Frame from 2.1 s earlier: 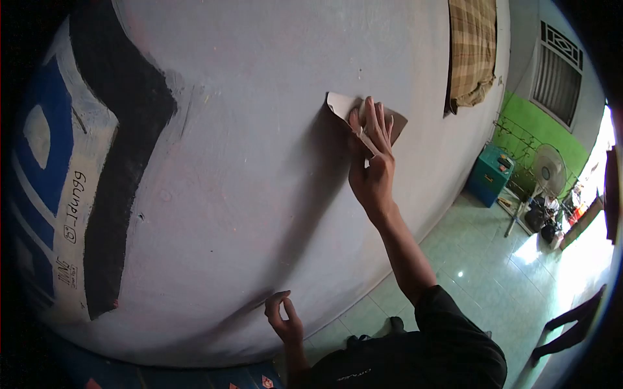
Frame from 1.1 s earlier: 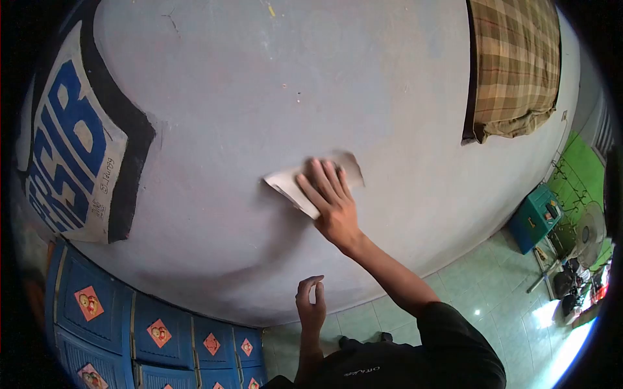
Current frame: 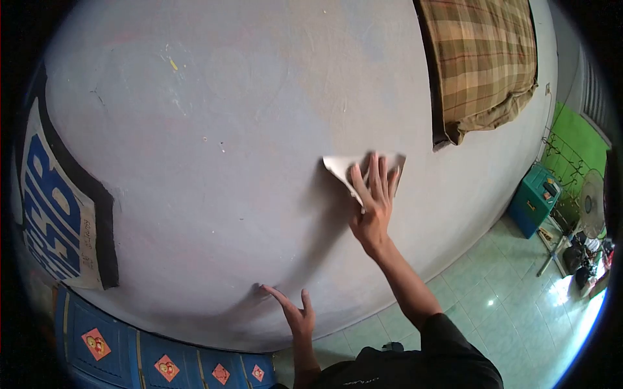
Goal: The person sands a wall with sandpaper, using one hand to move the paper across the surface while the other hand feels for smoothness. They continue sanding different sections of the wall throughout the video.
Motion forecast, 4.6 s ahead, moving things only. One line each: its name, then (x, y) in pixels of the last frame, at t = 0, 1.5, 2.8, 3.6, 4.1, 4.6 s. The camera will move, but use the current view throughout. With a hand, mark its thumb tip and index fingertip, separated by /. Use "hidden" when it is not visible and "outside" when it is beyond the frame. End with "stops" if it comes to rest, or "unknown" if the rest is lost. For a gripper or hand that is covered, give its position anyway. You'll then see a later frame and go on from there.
sheet of sandpaper: (363, 174) outside hidden (112, 60) hidden hidden
left hand: (303, 290)/(266, 283) (296, 301)/(253, 291) (208, 280)/(194, 270) stops
right hand: (358, 186)/(353, 157) outside unknown

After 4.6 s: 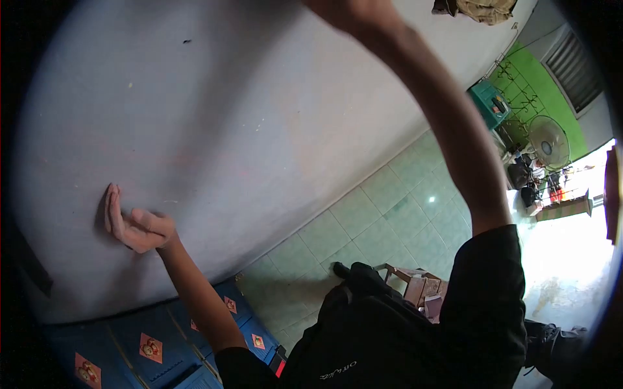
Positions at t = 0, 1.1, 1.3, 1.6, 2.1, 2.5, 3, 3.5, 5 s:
sheet of sandpaper: hidden (305, 126) (307, 44) (333, 126) (346, 121) (385, 77) (403, 76) (413, 79) (453, 22)
left hand: (131, 209)/(114, 193) (135, 205)/(107, 197) (134, 212)/(102, 202) (198, 228)/(140, 218) (341, 157)/(292, 147) (368, 133)/(326, 120) (369, 125)/(326, 115) stops
right hand: outside (300, 138)/(288, 113) (296, 96)/(281, 54) (326, 134)/(321, 110) (345, 134)/(336, 107) (380, 97)/(380, 65) (394, 91)/(399, 62) (406, 90)/(410, 63) (445, 35)/(448, 17)

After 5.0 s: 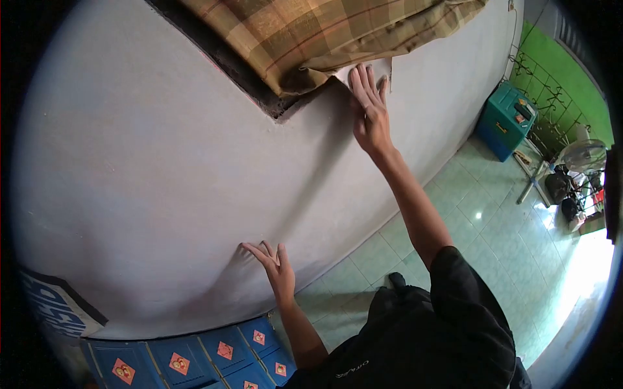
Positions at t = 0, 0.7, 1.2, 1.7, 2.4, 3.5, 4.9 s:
sheet of sandpaper: (365, 77) (328, 138) (302, 185) (290, 231) (321, 229) (349, 213) (261, 214)
left hand: (280, 244)/(245, 241) (281, 245)/(243, 242) (283, 245)/(243, 241) (275, 252)/(239, 248) (271, 254)/(241, 252) (266, 248)/(231, 249) (234, 307)/(230, 298)
right hand: (359, 103)/(352, 77) (333, 160)/(321, 126) (308, 201)/(297, 180) (305, 229)/(287, 220) (327, 228)/(312, 222) (353, 216)/(339, 209) (265, 228)/(253, 204)

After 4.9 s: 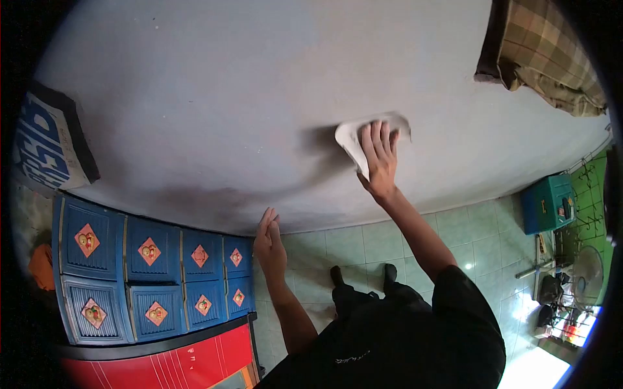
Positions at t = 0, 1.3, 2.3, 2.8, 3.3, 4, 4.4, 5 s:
sheet of sandpaper: (368, 139) (283, 158) (215, 120) (204, 116) (204, 123) (228, 146) (241, 156) (277, 160)
left hand: (272, 220)/(270, 208) (216, 211)/(203, 197) (224, 205)/(203, 193) (222, 205)/(202, 193) (224, 206)/(203, 194) (221, 206)/(202, 194) (223, 208)/(204, 196) (245, 218)/(230, 199)
right hand: (360, 155)/(368, 125) (278, 169)/(280, 147) (215, 138)/(208, 111) (210, 134)/(193, 104) (210, 140)/(196, 114) (223, 155)/(220, 129) (240, 159)/(235, 135) (274, 163)/(274, 139)

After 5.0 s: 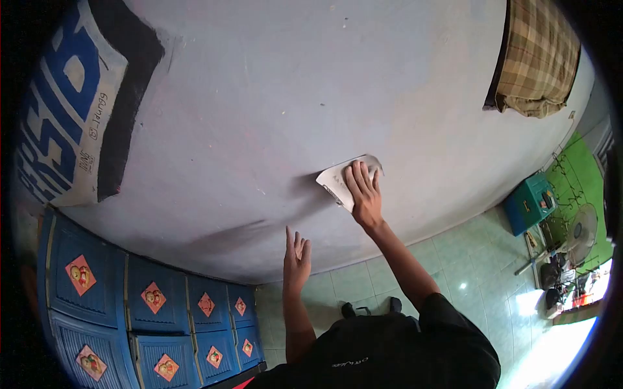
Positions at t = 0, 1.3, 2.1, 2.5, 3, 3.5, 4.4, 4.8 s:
sheet of sandpaper: (349, 179) (318, 265) (286, 225) (316, 233) (309, 248) (298, 254) (317, 251) (339, 244)
left hand: (308, 240)/(285, 226) (326, 269)/(322, 272) (302, 216)/(288, 215) (314, 231)/(311, 231) (297, 250)/(304, 243) (289, 251)/(295, 244) (307, 249)/(311, 243) (329, 239)/(332, 233)
right hand: (344, 183)/(347, 160) (377, 223)/(377, 209) (413, 172)/(406, 178) (412, 173)/(407, 177) (401, 180)/(404, 179) (382, 184)/(405, 167) (374, 191)/(402, 166) (377, 194)/(404, 167)

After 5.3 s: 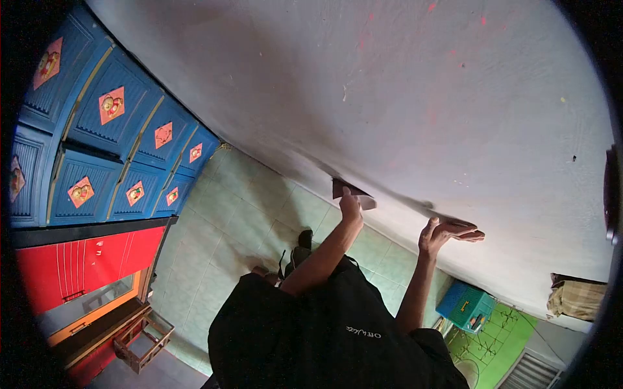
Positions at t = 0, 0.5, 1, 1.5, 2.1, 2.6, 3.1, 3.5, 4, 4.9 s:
sheet of sandpaper: (352, 194) (347, 199) (365, 206) (352, 201) (349, 200) (357, 199) (351, 198) (371, 204) (376, 212) (366, 205)
left hand: (342, 183)/(350, 181) (343, 184)/(351, 181) (356, 193)/(363, 191) (347, 190)/(353, 187) (342, 187)/(350, 186) (347, 186)/(356, 186) (341, 183)/(351, 184) (359, 192)/(369, 192) (367, 198)/(375, 199) (359, 189)/(366, 190)

